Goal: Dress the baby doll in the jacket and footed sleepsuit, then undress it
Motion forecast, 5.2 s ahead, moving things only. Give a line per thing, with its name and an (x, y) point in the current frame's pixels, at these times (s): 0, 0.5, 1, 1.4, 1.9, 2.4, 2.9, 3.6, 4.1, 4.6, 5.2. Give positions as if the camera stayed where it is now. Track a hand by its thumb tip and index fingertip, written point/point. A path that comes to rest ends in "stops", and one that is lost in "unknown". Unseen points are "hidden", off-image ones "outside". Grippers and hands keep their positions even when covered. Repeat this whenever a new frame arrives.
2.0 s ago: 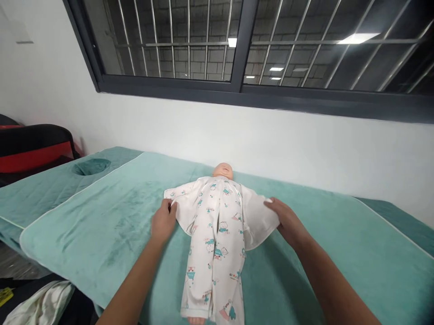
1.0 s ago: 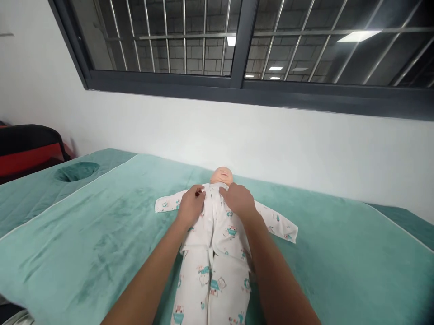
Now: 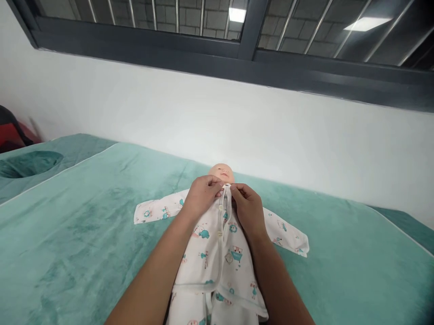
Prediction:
left hand: (223, 185)/(224, 190) (225, 188)/(223, 190) (228, 187)/(224, 188) (231, 194)/(226, 186) (221, 195)/(230, 196) (222, 191)/(226, 187) (223, 190)/(228, 188) (226, 200)/(230, 189) (225, 197)/(224, 180) (223, 196)/(223, 177) (222, 195)/(227, 180)
right hand: (233, 187)/(228, 190) (230, 191)/(224, 192) (229, 195)/(229, 194) (229, 197)/(235, 190) (231, 193)/(222, 189) (231, 195)/(228, 193) (231, 194)/(227, 190) (230, 192)/(227, 189) (229, 194)/(228, 188) (230, 195)/(229, 188) (231, 191)/(231, 189)

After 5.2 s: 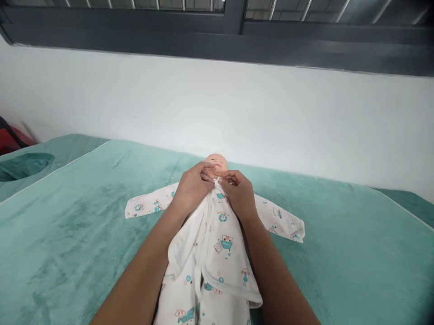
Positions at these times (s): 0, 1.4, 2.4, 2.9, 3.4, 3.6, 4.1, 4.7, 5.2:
left hand: (212, 185)/(217, 169) (211, 179)/(214, 174) (210, 178)/(214, 174) (209, 183)/(214, 180) (212, 193)/(209, 201) (213, 197)/(211, 202) (212, 193)/(212, 198) (210, 197)/(211, 195) (212, 196)/(211, 198)
right hand: (222, 180)/(222, 178) (220, 181)/(219, 177) (219, 179)/(217, 177) (222, 178)/(224, 184) (222, 211)/(231, 212) (220, 202)/(230, 210) (213, 193)/(218, 205) (214, 193)/(219, 206) (214, 192)/(219, 209)

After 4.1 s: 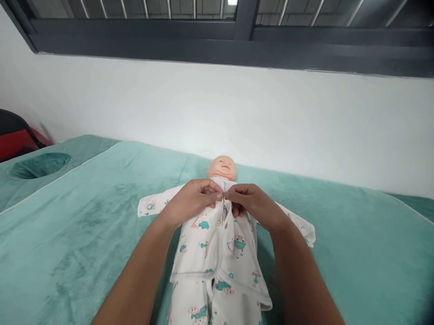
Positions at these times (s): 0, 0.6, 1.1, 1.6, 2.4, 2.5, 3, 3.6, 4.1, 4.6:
left hand: (224, 195)/(224, 199) (223, 199)/(223, 197) (224, 198)/(223, 200) (223, 199)/(221, 200) (218, 204)/(220, 201) (217, 203)/(218, 203) (210, 191)/(225, 187) (210, 189)/(223, 184) (210, 189)/(222, 187) (212, 193)/(218, 195)
right hand: (225, 195)/(230, 207) (225, 195)/(230, 208) (225, 194)/(230, 211) (224, 204)/(225, 201) (224, 198)/(224, 200) (225, 195)/(226, 198) (230, 185)/(223, 182) (230, 186)/(219, 182) (229, 186)/(223, 179) (235, 182)/(232, 181)

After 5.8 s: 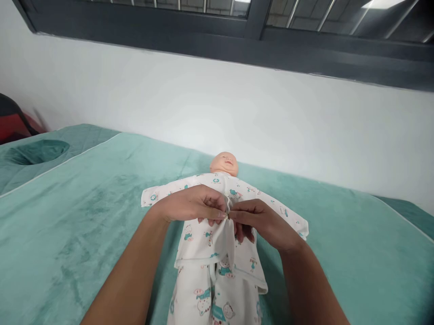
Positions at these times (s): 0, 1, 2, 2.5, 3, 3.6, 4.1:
white baby jacket with teal print: (222, 222) (221, 221) (222, 223) (222, 223) (224, 223) (224, 233) (222, 226)
left hand: (227, 216)/(221, 222) (228, 216)/(218, 223) (221, 216)/(219, 221) (221, 217)/(218, 222) (221, 222)/(215, 228) (200, 270)/(211, 260) (155, 226)/(153, 208)
right hand: (228, 213)/(233, 231) (223, 221)/(232, 219) (227, 215)/(230, 216) (227, 217)/(229, 217) (228, 212)/(229, 217) (235, 278)/(228, 276) (297, 236)/(300, 224)

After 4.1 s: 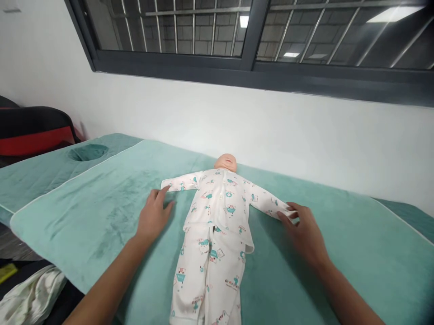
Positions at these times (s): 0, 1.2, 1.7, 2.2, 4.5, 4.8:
white baby pants with teal print: (209, 275) (206, 275) (211, 262) (215, 249) stops
cream sleepsuit with green print: (33, 298) (33, 298) (33, 298) (33, 298) hidden (154, 229)
left hand: (173, 201)/(171, 189) (169, 324)/(184, 303) unknown

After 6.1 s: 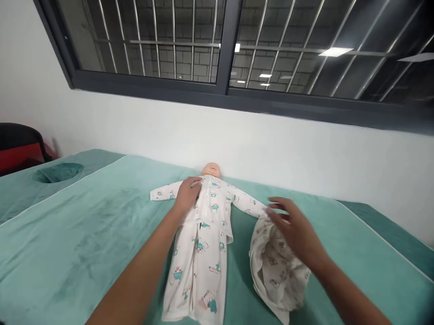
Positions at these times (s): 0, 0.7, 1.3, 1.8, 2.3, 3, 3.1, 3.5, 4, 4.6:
left hand: (200, 183)/(203, 180) (202, 181)/(210, 176) (202, 187)/(210, 184) (201, 187)/(211, 185) (201, 187)/(209, 186) (205, 195)/(207, 196) (205, 195)/(207, 195) (205, 195)/(208, 198) (204, 197)/(208, 200) (211, 200)/(210, 185)
right hand: (268, 208)/(269, 199) (216, 176)/(215, 182) (205, 190)/(208, 193) (212, 188)/(212, 192) (216, 188)/(215, 191) (207, 202)/(209, 206) (209, 203)/(209, 206) (212, 201)/(210, 205) (211, 199)/(209, 203) (219, 194)/(219, 198)

